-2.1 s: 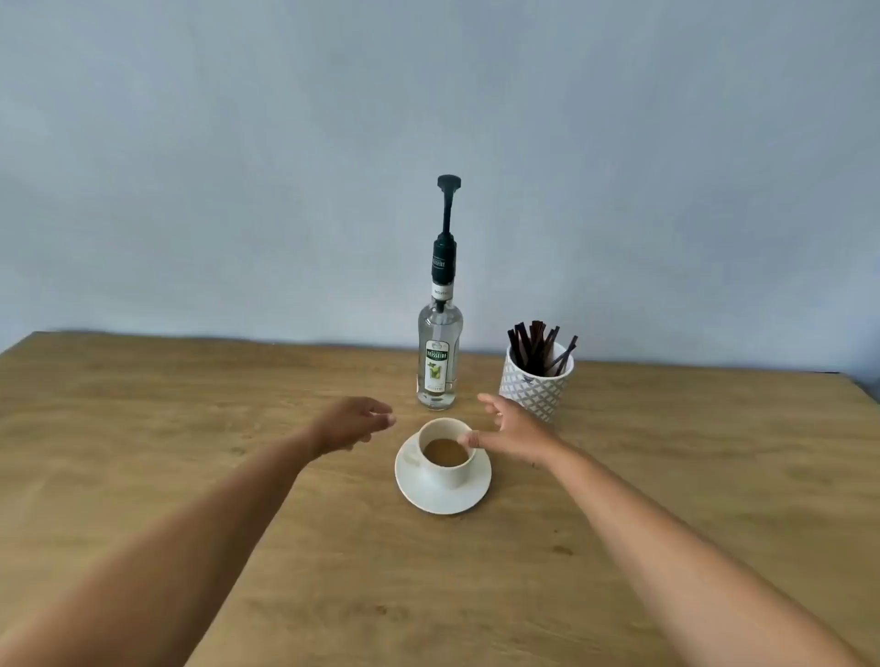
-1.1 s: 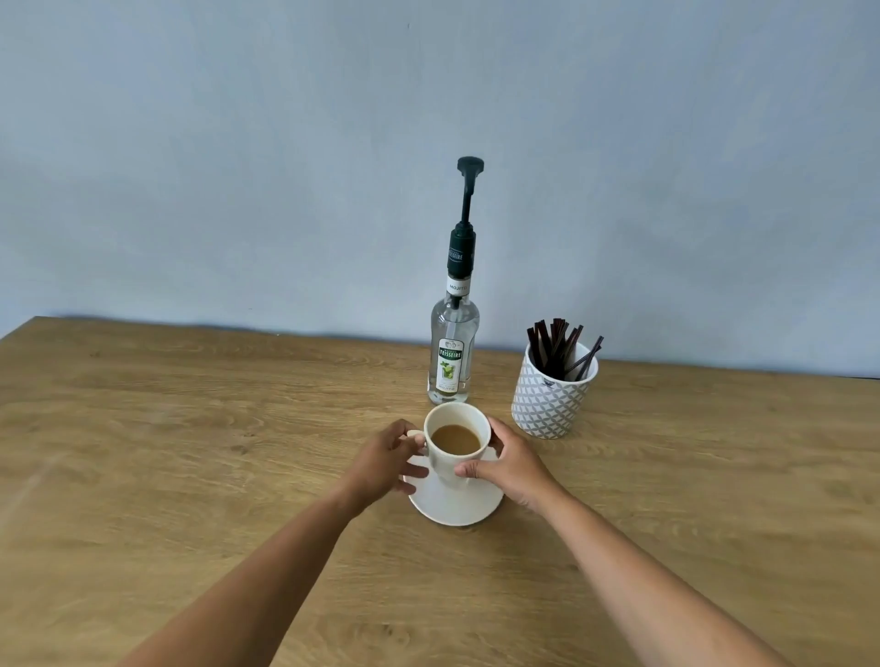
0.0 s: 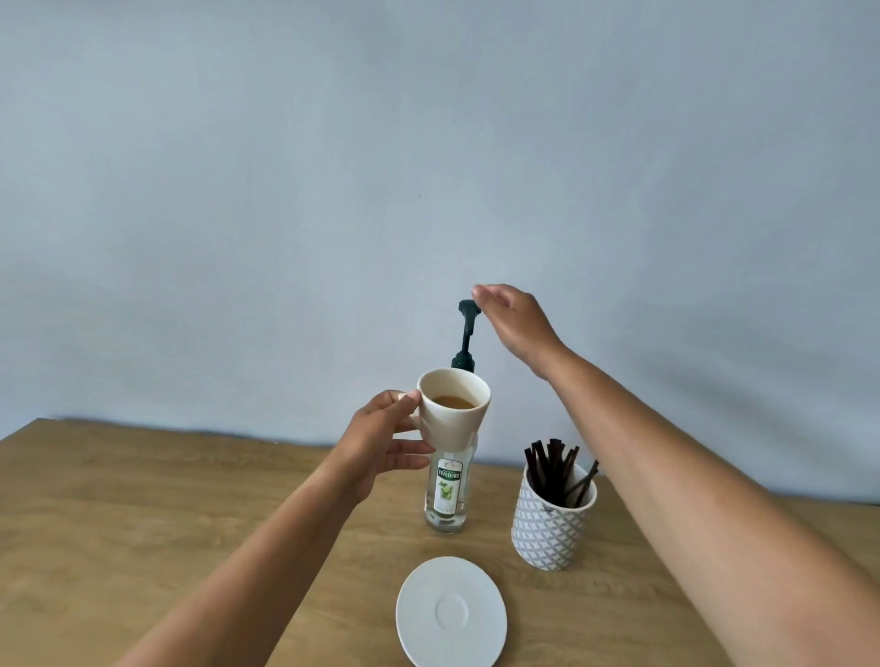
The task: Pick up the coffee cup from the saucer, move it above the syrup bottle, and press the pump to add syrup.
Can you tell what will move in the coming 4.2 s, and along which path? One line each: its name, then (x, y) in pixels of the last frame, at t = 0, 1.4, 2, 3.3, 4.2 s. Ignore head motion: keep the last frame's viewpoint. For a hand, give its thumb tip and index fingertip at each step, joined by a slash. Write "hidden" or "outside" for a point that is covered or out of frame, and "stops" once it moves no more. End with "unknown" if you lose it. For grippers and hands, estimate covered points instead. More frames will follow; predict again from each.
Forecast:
white coffee cup: (452, 407) (459, 376) stops
left hand: (419, 392)/(419, 410) (427, 355)/(427, 377) stops
right hand: (474, 290)/(470, 313) (433, 306)/(435, 313) (429, 310)/(438, 319) (436, 313)/(443, 327) (442, 310)/(447, 327)

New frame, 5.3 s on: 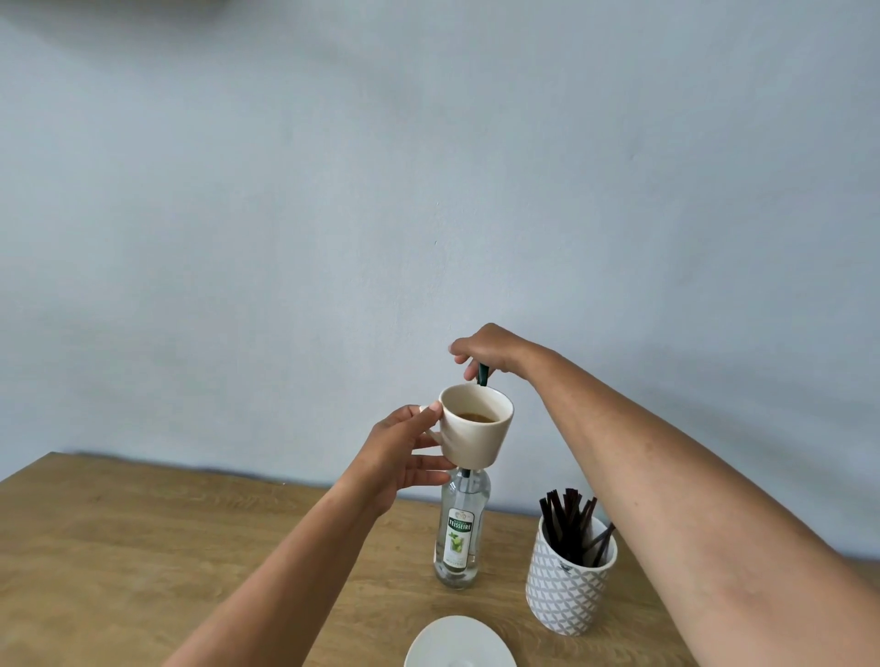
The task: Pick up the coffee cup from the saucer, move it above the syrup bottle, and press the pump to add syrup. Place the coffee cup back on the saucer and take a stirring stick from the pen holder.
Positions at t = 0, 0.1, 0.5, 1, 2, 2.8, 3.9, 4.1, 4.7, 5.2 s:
white coffee cup: (474, 425) (473, 425) (473, 425) (474, 427) (466, 572) (469, 660) stops
left hand: (442, 403)/(442, 424) (442, 404)/(441, 423) (442, 404)/(440, 424) (442, 408)/(441, 427) (435, 566)/(431, 582) (430, 651)/(434, 666) (424, 654)/(423, 656) stops
right hand: (455, 352)/(463, 366) (451, 348)/(462, 365) (462, 353)/(457, 370) (453, 340)/(460, 367) (502, 544)/(477, 565) (504, 637)/(483, 643) (563, 552)/(553, 539) (566, 533)/(555, 528) (555, 535)/(559, 553) (551, 539)/(557, 544)

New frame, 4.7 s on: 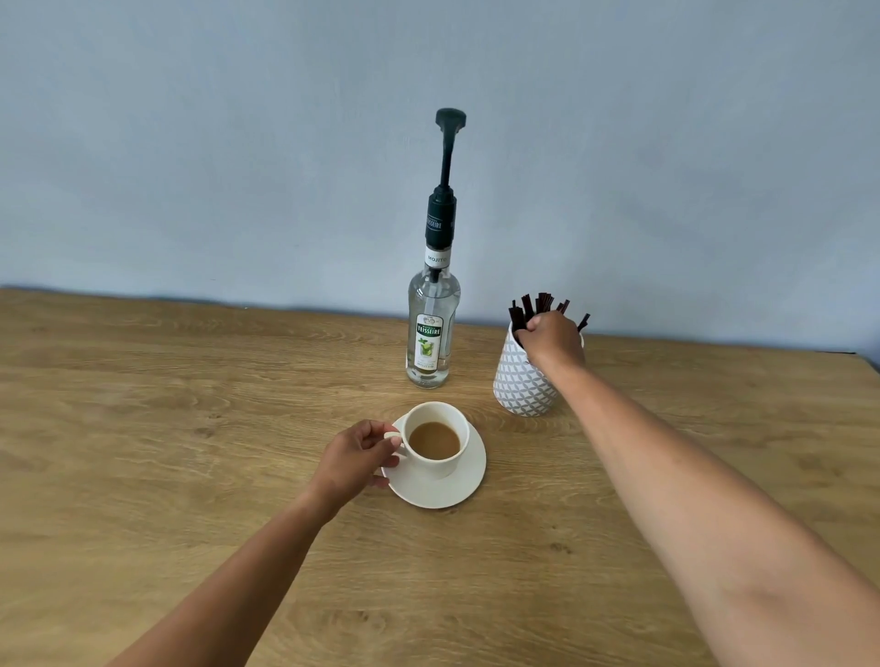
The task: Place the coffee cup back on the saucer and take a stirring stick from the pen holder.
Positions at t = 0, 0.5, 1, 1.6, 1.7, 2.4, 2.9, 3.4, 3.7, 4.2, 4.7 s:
right hand: (525, 335)/(527, 350) (520, 339)/(526, 343) (523, 329)/(517, 338) (531, 325)/(537, 328) (527, 329)/(532, 327) (519, 317)/(517, 320) (539, 316)/(533, 305) (543, 317)/(540, 309) (541, 316)/(538, 308) (543, 314)/(540, 310) (549, 295)/(556, 287)

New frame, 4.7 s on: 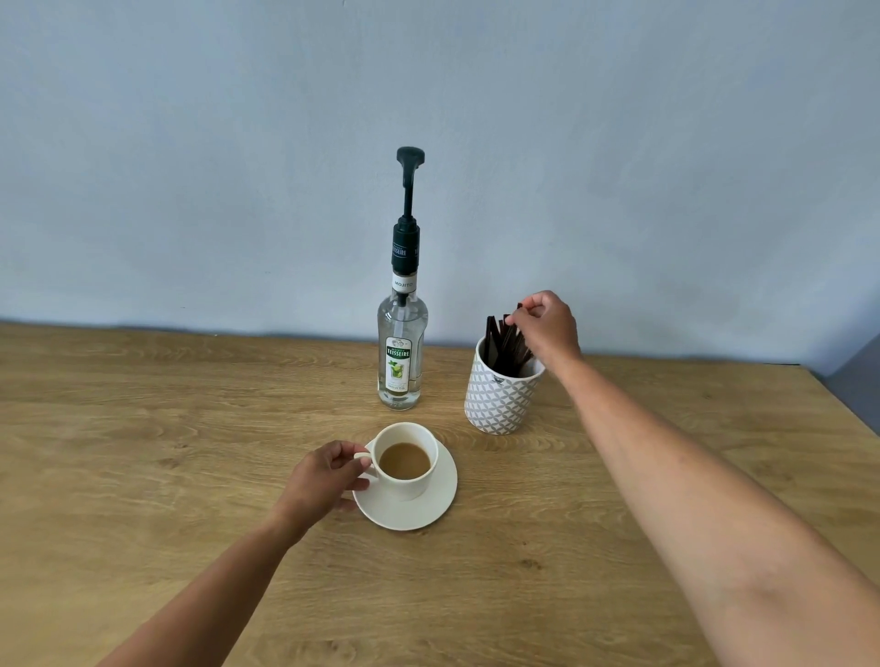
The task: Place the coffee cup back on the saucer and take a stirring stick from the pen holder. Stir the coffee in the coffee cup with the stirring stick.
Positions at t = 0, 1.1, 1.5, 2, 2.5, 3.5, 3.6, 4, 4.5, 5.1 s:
dark brown stirring stick: (513, 337) (419, 395) (436, 425) (407, 430) (435, 434) (422, 438) (428, 442) (417, 438) (407, 445) (411, 455)
right hand: (511, 317)/(518, 309) (476, 355)/(461, 342) (459, 377)/(446, 360) (414, 411)/(405, 407) (436, 409)/(431, 413) (424, 430)/(421, 424) (430, 430)/(428, 428) (424, 427)/(423, 426) (420, 431)/(415, 430) (413, 440)/(413, 437)

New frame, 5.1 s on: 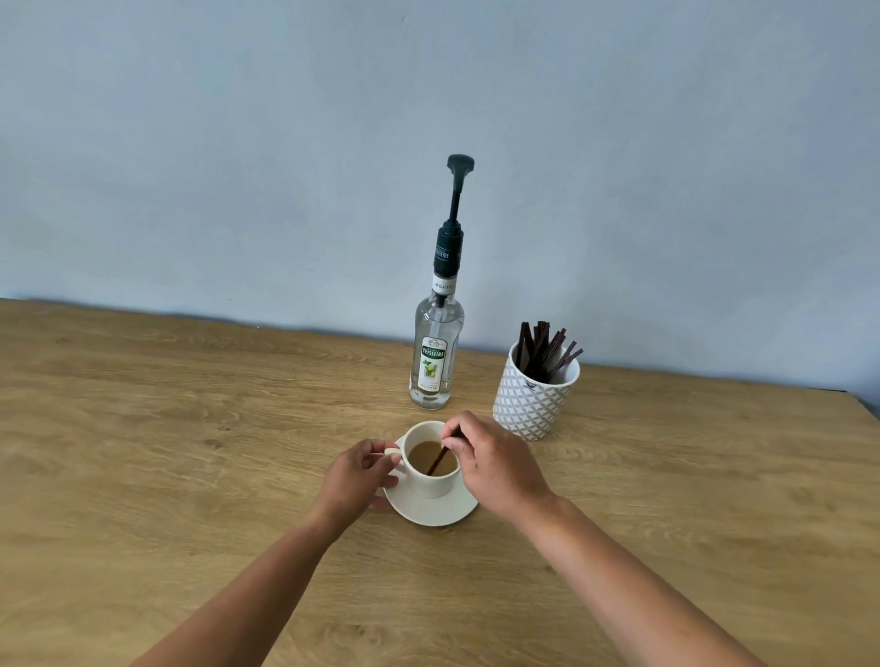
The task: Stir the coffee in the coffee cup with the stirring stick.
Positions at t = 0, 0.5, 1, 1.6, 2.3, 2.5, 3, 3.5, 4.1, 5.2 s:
right hand: (448, 437)/(447, 434) (450, 444)/(449, 443) (458, 442)/(455, 441) stops

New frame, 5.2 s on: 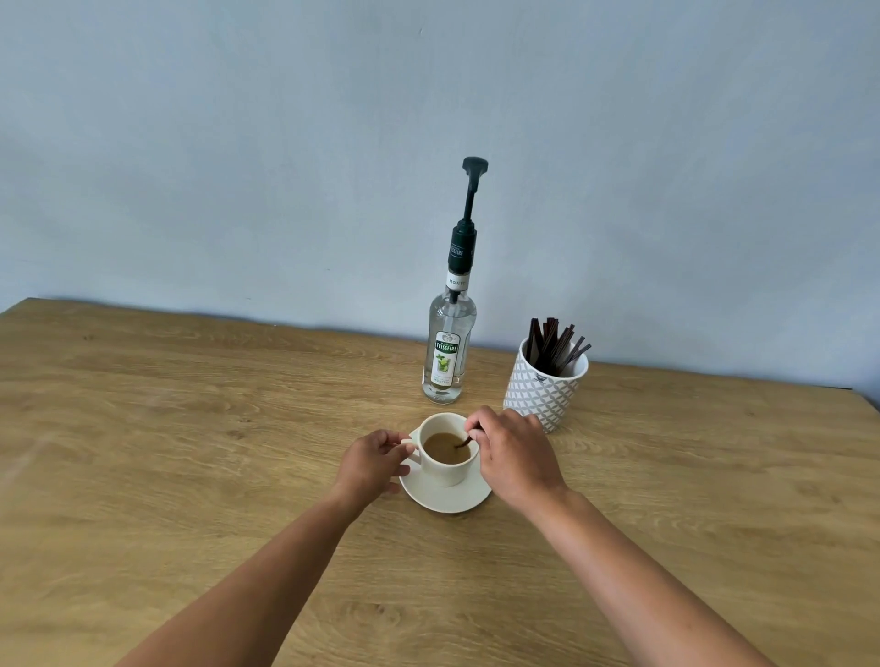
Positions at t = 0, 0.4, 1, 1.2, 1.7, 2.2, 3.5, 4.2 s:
left hand: (410, 444)/(409, 443) (412, 444)/(411, 444) (411, 446)/(410, 445) (410, 446)/(409, 446) (411, 448)/(410, 446) (411, 448)/(410, 446) (383, 431)/(388, 436) (374, 484)/(372, 454)

